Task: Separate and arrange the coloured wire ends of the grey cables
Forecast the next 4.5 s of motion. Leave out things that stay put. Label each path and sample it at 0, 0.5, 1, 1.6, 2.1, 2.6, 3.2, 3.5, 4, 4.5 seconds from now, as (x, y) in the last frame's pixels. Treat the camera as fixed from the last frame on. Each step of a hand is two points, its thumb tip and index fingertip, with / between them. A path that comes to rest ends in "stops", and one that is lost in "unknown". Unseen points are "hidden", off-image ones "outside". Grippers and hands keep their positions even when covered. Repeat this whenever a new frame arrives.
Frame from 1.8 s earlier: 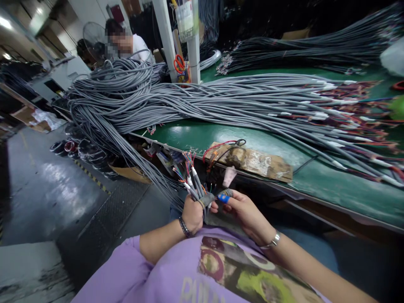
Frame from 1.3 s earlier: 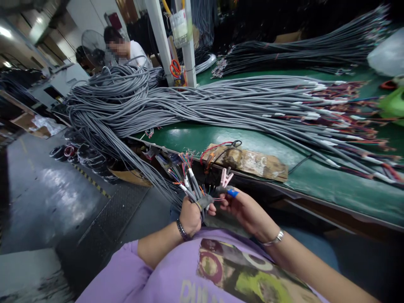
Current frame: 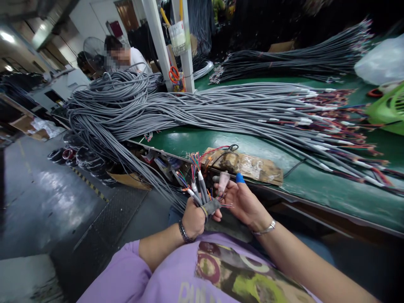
right hand: (233, 173)/(220, 181) (230, 176)/(218, 184) (228, 172)/(219, 179) (218, 202)/(219, 205) (217, 201)/(221, 207) (230, 184)/(225, 192) (228, 174)/(218, 181) (229, 174)/(219, 180) (227, 176)/(220, 181) (227, 176)/(223, 179)

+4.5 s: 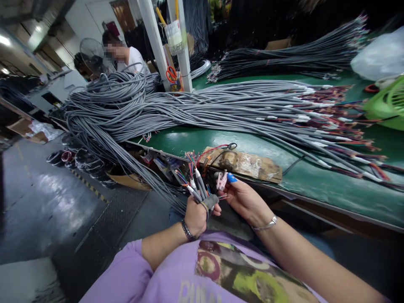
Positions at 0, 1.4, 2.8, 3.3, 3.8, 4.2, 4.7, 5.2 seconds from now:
bunch of grey cables with coloured wire ends: (199, 189) (206, 196) (195, 192) (203, 186) (202, 189) (209, 195) (200, 193) (202, 188)
left hand: (218, 195)/(216, 201) (224, 205)/(221, 211) (213, 198)/(213, 206) (223, 192)/(221, 199) (222, 197)/(220, 205) (226, 207)/(223, 214) (218, 199)/(216, 209) (221, 195)/(220, 203)
right hand: (226, 175)/(222, 178) (216, 199)/(220, 204) (230, 185)/(230, 191) (227, 173)/(220, 188) unknown

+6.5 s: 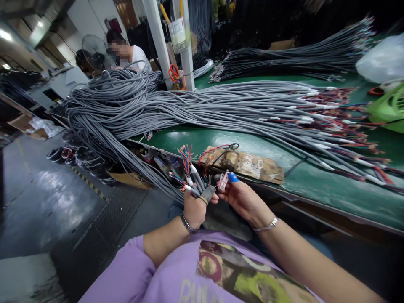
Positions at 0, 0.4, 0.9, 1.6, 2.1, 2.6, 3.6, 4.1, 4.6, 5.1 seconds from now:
bunch of grey cables with coloured wire ends: (196, 184) (201, 188) (199, 194) (197, 193) (194, 193) (199, 192) (203, 188) (197, 192) (202, 186) (203, 187)
left hand: (214, 185)/(213, 192) (215, 192)/(216, 198) (216, 199)/(216, 205) (215, 197)/(213, 205) (212, 196)/(212, 202) (217, 197)/(214, 206) (220, 193)/(219, 201) (215, 197)/(214, 205) (221, 191)/(219, 198) (222, 194)/(220, 201)
right hand: (229, 173)/(220, 179) (227, 173)/(220, 177) (220, 195)/(215, 198) (217, 197)/(215, 199) (215, 195)/(219, 201) (220, 192)/(227, 200) (230, 171)/(222, 181) (232, 174)/(221, 184) (229, 172)/(215, 184) (230, 170)/(216, 181)

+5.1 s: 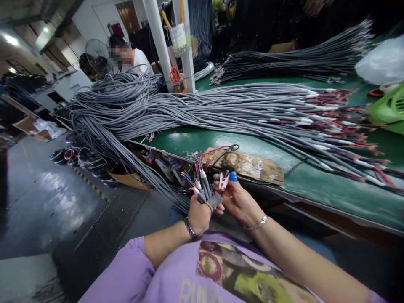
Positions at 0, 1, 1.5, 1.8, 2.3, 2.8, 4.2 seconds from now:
bunch of grey cables with coloured wire ends: (204, 188) (206, 202) (187, 193) (192, 192) (197, 195) (206, 197) (201, 197)
left hand: (222, 194)/(221, 201) (223, 217)/(221, 216) (204, 197)/(207, 205) (208, 200)/(213, 202) (214, 199)/(213, 206) (225, 209)/(219, 210) (219, 204)/(213, 210)
right hand: (230, 171)/(216, 182) (211, 206)/(213, 210) (221, 214)/(215, 216) (210, 222)/(210, 229) (213, 221)/(218, 229) (211, 203)/(217, 205) (214, 200)/(217, 204)

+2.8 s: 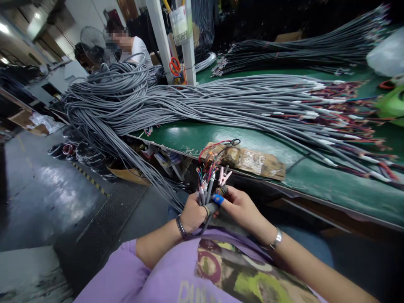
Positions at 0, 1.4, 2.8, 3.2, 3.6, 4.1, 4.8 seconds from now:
bunch of grey cables with coloured wire ends: (205, 192) (200, 192) (197, 189) (193, 185) (201, 178) (207, 180) (202, 185)
left hand: (225, 204)/(218, 205) (218, 199)/(212, 205) (214, 196)/(209, 204) (211, 194)/(205, 199) (220, 192)/(214, 194) (225, 195)/(217, 197) (223, 193)/(216, 200)
right hand: (211, 198)/(216, 200) (213, 195)/(216, 199) (215, 195)/(219, 201) (233, 180)/(226, 188) (230, 169)/(220, 177) (231, 166)/(220, 176) (231, 171)/(222, 179)

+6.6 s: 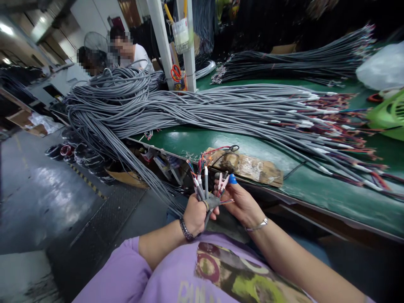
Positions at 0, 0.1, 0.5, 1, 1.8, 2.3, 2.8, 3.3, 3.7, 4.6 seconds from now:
bunch of grey cables with coloured wire ends: (203, 189) (203, 188) (203, 189) (201, 190) (201, 196) (205, 198) (205, 198) (198, 192) (204, 187) (198, 188)
left hand: (222, 197)/(216, 202) (222, 198)/(217, 203) (221, 198)/(217, 203) (221, 198)/(216, 203) (218, 204)/(213, 210) (223, 209)/(216, 217) (222, 206)/(217, 215) (217, 198)/(211, 206) (224, 196)/(218, 202) (217, 194)/(213, 201)
right hand: (227, 173)/(220, 179) (226, 173)/(220, 178) (228, 174)/(220, 179) (230, 175)/(220, 177) (219, 200)/(216, 203) (217, 207)/(216, 206) (216, 203)/(217, 206) (233, 183)/(224, 190) (230, 174)/(219, 184) (228, 175)/(221, 182)

